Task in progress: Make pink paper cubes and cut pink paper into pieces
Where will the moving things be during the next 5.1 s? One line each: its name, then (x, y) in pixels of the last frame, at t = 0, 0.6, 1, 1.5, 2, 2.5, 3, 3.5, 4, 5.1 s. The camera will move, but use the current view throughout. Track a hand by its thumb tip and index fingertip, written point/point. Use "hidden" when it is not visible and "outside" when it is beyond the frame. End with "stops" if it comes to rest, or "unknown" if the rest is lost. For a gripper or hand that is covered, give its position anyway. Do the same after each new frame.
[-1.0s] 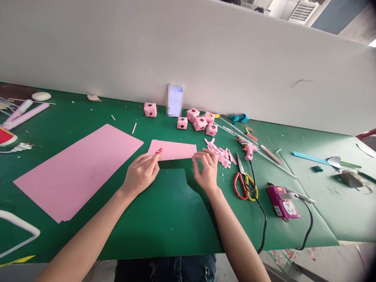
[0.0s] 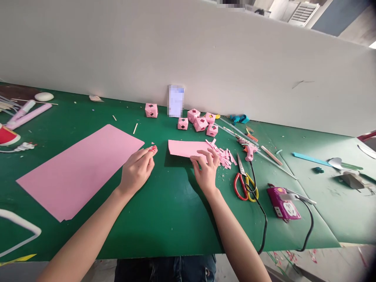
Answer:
folded pink paper sheet: (190, 150) (183, 154) (183, 154) (168, 148) (173, 151) (174, 153) (168, 155) (166, 152) (167, 152) (180, 153)
left hand: (152, 158)/(158, 149) (167, 167)/(169, 166) (168, 169)/(174, 168) (149, 157)/(155, 155) (159, 163)/(164, 164) (165, 167)/(173, 165) (164, 166)/(170, 164) (157, 162)/(165, 162) (156, 161)/(164, 161) (161, 164)/(167, 164)
right hand: (194, 159)/(191, 159) (178, 167)/(176, 166) (175, 168)/(175, 170) (192, 159)/(190, 160) (183, 162)/(182, 161) (178, 166)/(176, 167) (177, 167)/(174, 168) (189, 162)/(186, 162) (197, 157)/(192, 156) (191, 160)/(188, 160)

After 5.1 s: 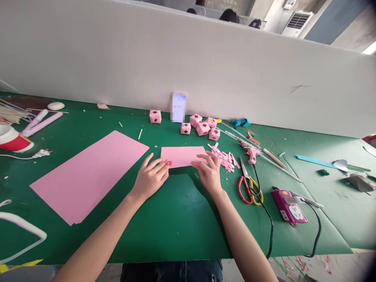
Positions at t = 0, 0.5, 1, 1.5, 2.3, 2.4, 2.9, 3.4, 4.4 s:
folded pink paper sheet: (184, 157) (202, 147) (222, 169) (198, 181) (171, 170) (171, 170) (169, 172) (172, 165) (168, 164)
left hand: (166, 168)/(171, 168) (156, 162)/(164, 158) (167, 166)/(164, 159) (165, 168)/(170, 160) (154, 166)/(174, 159) (156, 164)/(175, 159) (172, 165)/(160, 151) (163, 158)/(164, 152) (150, 167)/(168, 158)
right hand: (195, 164)/(192, 163) (216, 154)/(214, 154) (226, 154)/(216, 149) (207, 158)/(197, 157) (187, 166)/(184, 164) (186, 166)/(180, 163) (175, 178)/(176, 183) (188, 168)/(189, 175) (173, 180)/(186, 159)

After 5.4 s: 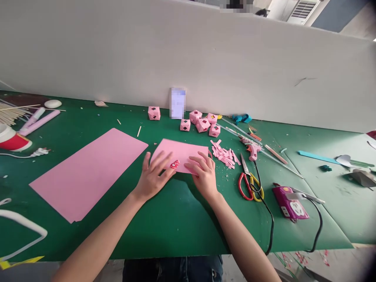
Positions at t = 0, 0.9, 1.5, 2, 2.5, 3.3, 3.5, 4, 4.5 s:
folded pink paper sheet: (180, 157) (178, 157) (172, 154) (181, 154) (178, 161) (179, 155) (178, 157) (166, 155) (148, 150)
left hand: (174, 174)/(171, 166) (172, 170)/(177, 169) (168, 166)/(173, 163) (186, 177)/(181, 186) (177, 170)/(172, 183) (182, 176)/(180, 176) (181, 176)/(181, 173) (177, 175)/(177, 162) (172, 170)/(171, 170)
right hand: (193, 166)/(184, 165) (181, 169)/(179, 170) (177, 168)/(177, 180) (190, 162)/(188, 168) (181, 174)/(181, 181) (179, 178)/(183, 183) (179, 177)/(185, 182) (193, 165)/(197, 171) (211, 155)/(211, 158)

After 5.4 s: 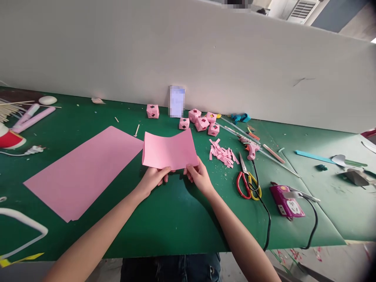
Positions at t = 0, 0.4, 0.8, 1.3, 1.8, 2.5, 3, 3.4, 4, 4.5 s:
folded pink paper sheet: (170, 152) (177, 151) (189, 145) (192, 144) (192, 144) (196, 142) (185, 148) (191, 153) (165, 135) (181, 147)
left hand: (173, 166)/(174, 169) (176, 167)/(171, 175) (167, 158)/(160, 154) (171, 162)/(170, 165) (162, 154)/(163, 159) (149, 147)/(154, 150) (169, 159)/(169, 162) (174, 167)/(170, 171) (161, 155)/(158, 155) (169, 164)/(166, 156)
right hand: (185, 163)/(186, 159) (180, 167)/(181, 180) (189, 161)/(189, 176) (191, 160)/(190, 175) (187, 161)/(184, 175) (191, 160)/(187, 174) (180, 169)/(182, 175) unknown

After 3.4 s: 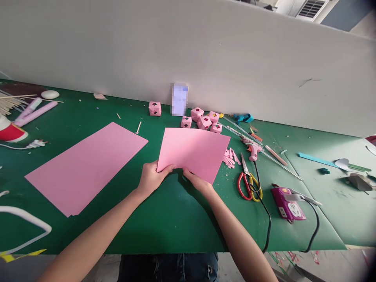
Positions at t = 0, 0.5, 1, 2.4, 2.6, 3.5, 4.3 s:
folded pink paper sheet: (193, 152) (167, 133) (183, 145) (184, 145) (182, 144) (158, 162) (167, 160)
left hand: (175, 166)/(170, 169) (163, 153)/(159, 153) (171, 162)/(167, 154) (154, 148)/(166, 169) (149, 146)/(166, 154) (131, 142)/(170, 145) (161, 158)/(163, 143)

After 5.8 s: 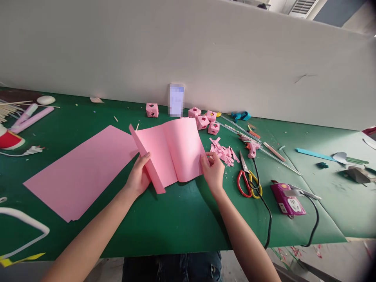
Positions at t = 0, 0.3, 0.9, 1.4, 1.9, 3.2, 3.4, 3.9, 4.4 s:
folded pink paper sheet: (170, 153) (171, 154) (162, 158) (161, 159) (179, 146) (175, 150) stops
left hand: (151, 151)/(154, 145) (147, 150)/(157, 145) (143, 148)/(158, 143) (129, 145)/(158, 145) (159, 160)/(169, 146) (160, 157)/(135, 138) (160, 156)/(135, 137) (158, 155)/(140, 137) (157, 154)/(140, 140)
right hand: (202, 154)/(202, 157) (204, 156)/(205, 149) (185, 165)/(180, 163) (184, 171)/(185, 155) (193, 159)/(194, 155) (204, 152)/(205, 152) (203, 152)/(202, 153) (200, 154)/(200, 153) (199, 155)/(200, 155)

